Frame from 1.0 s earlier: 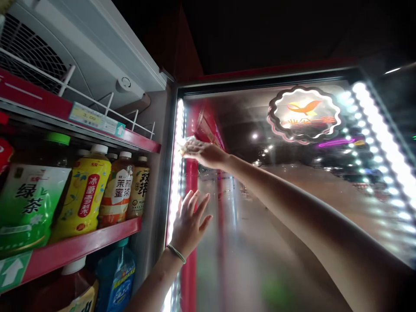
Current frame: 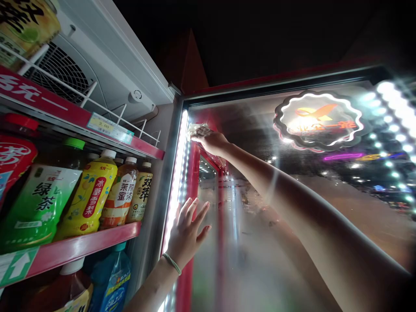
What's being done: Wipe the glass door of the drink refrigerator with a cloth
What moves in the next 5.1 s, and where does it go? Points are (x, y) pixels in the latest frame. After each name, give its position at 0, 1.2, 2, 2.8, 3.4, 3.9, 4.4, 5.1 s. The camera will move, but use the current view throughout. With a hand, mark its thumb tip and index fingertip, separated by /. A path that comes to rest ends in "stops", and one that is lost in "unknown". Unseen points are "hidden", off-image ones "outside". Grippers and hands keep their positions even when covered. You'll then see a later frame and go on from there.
white cloth: (199, 132) (266, 136) (264, 154) (361, 135) (280, 123) (200, 124) (254, 109) (386, 105)
left hand: (206, 223)/(208, 204) (239, 207)/(239, 188) (232, 209)/(233, 193) (311, 190)/(310, 174) (252, 177)/(252, 163) (193, 155)/(195, 143) (227, 155)/(227, 144) (293, 167)/(296, 152)
right hand: (202, 139)/(190, 138) (274, 151)/(256, 143) (272, 169)/(254, 161) (370, 153)/(346, 135) (281, 133)/(272, 120) (200, 132)/(191, 128) (256, 121)/(244, 115) (382, 126)/(361, 109)

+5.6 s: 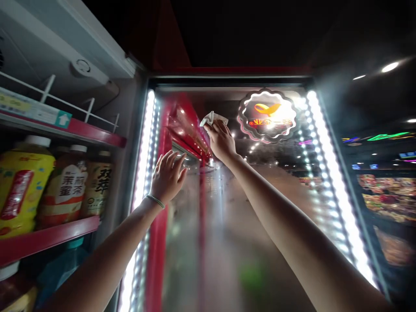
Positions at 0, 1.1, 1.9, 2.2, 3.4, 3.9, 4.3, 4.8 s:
white cloth: (213, 120) (265, 135) (219, 142) (158, 150) (340, 118) (336, 109) (329, 105) (321, 101)
left hand: (185, 169)/(186, 154) (220, 185)/(223, 170) (191, 196)/(191, 181) (166, 208)/(168, 194) (285, 185)/(289, 170) (287, 186)/(294, 169) (282, 187)/(292, 173) (256, 186)/(267, 171)
right hand: (211, 134)/(202, 124) (267, 149)/(257, 137) (221, 157)/(210, 147) (163, 165)/(143, 156) (346, 129)/(325, 124) (339, 122)/(312, 113) unknown

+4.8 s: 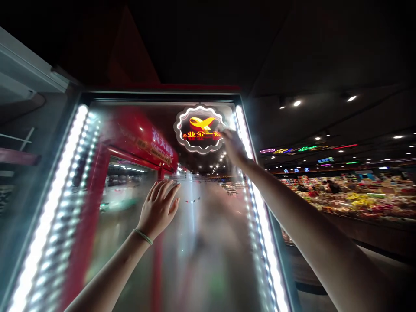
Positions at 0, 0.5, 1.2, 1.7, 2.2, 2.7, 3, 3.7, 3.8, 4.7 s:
white cloth: (223, 129) (214, 127) (195, 124) (192, 118) (141, 118) (99, 136) (85, 145) (85, 164) (78, 172) (92, 179)
left hand: (175, 197)/(181, 184) (155, 197)/(163, 185) (121, 198)/(126, 185) (98, 207)/(103, 193) (102, 209)/(106, 196) (102, 210)/(105, 196) (94, 215)/(97, 201) (81, 226)/(85, 209) (80, 226)/(85, 210) (79, 229)/(86, 212)
right hand: (221, 141)/(211, 132) (209, 139)/(200, 129) (179, 137)/(168, 129) (183, 124)/(178, 116) (143, 129)/(134, 124) (105, 144)/(87, 143) (86, 154)/(65, 151) (82, 175)/(62, 175) (83, 179)/(60, 180) (96, 187)/(76, 184)

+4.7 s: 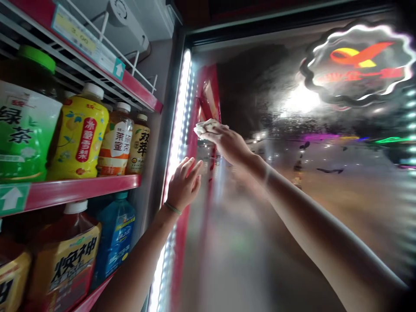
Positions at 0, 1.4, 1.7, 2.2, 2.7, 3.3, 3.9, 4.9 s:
white cloth: (208, 129) (408, 112) (376, 85) (293, 79) outside (226, 134) (247, 137) (395, 159)
left hand: (198, 176)/(204, 162) (260, 165)/(270, 152) (261, 143)/(271, 127) (222, 127)/(222, 115) (253, 141)/(262, 126) (204, 172)/(208, 155) (208, 173)/(212, 158) (319, 199)/(330, 183)
right hand: (211, 138)/(194, 133) (414, 125)/(394, 104) (375, 109)/(358, 86) (300, 100)/(279, 85) outside/(399, 129) (224, 147)/(210, 133) (245, 150)/(231, 135) (406, 176)/(378, 154)

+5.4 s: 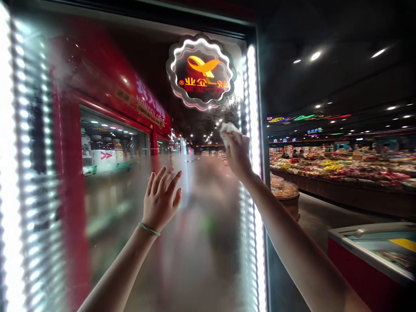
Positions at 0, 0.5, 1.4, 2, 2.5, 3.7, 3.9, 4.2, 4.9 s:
white cloth: (231, 131) (234, 139) (210, 133) (179, 139) (178, 126) (130, 140) (142, 113) (119, 120) (68, 129)
left hand: (178, 188)/(183, 172) (176, 190)/(182, 174) (160, 199)/(166, 183) (161, 202)/(166, 185) (161, 203)/(164, 186) (150, 205)/(157, 188) (122, 203)/(125, 185) (93, 211)/(92, 192) (64, 229)/(69, 213)
right hand: (232, 149)/(221, 138) (233, 149)/(225, 139) (210, 145)/(202, 140) (186, 150)/(170, 141) (181, 140)/(161, 130) (144, 146)/(114, 141) (142, 139)/(111, 128) (123, 143)/(88, 131) (75, 153)/(28, 142)

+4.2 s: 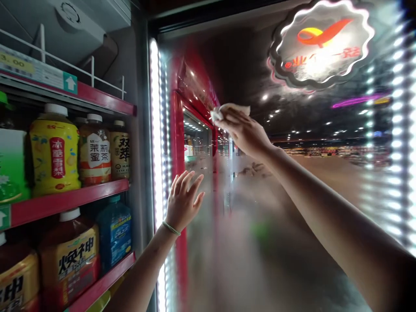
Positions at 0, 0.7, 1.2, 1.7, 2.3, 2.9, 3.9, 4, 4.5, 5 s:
white cloth: (228, 114) (191, 126) (175, 140) (169, 150) (172, 152) (174, 153) (175, 171) (181, 156) (189, 157) (195, 164)
left hand: (201, 192)/(203, 177) (185, 202)/(189, 190) (184, 204)/(187, 192) (178, 209)/(180, 196) (177, 213)/(180, 199) (177, 214)/(180, 200) (178, 214)/(181, 200) (179, 214)/(181, 199) (187, 214)/(191, 199) (191, 213)/(195, 199)
right hand: (225, 135)/(205, 126) (191, 144)/(171, 136) (178, 151)/(158, 146) (173, 155)/(160, 153) (175, 163)/(164, 158) (177, 165)/(163, 162) (181, 177)/(167, 174) (183, 173)/(170, 167) (194, 171)/(176, 163) (202, 175)/(184, 166)

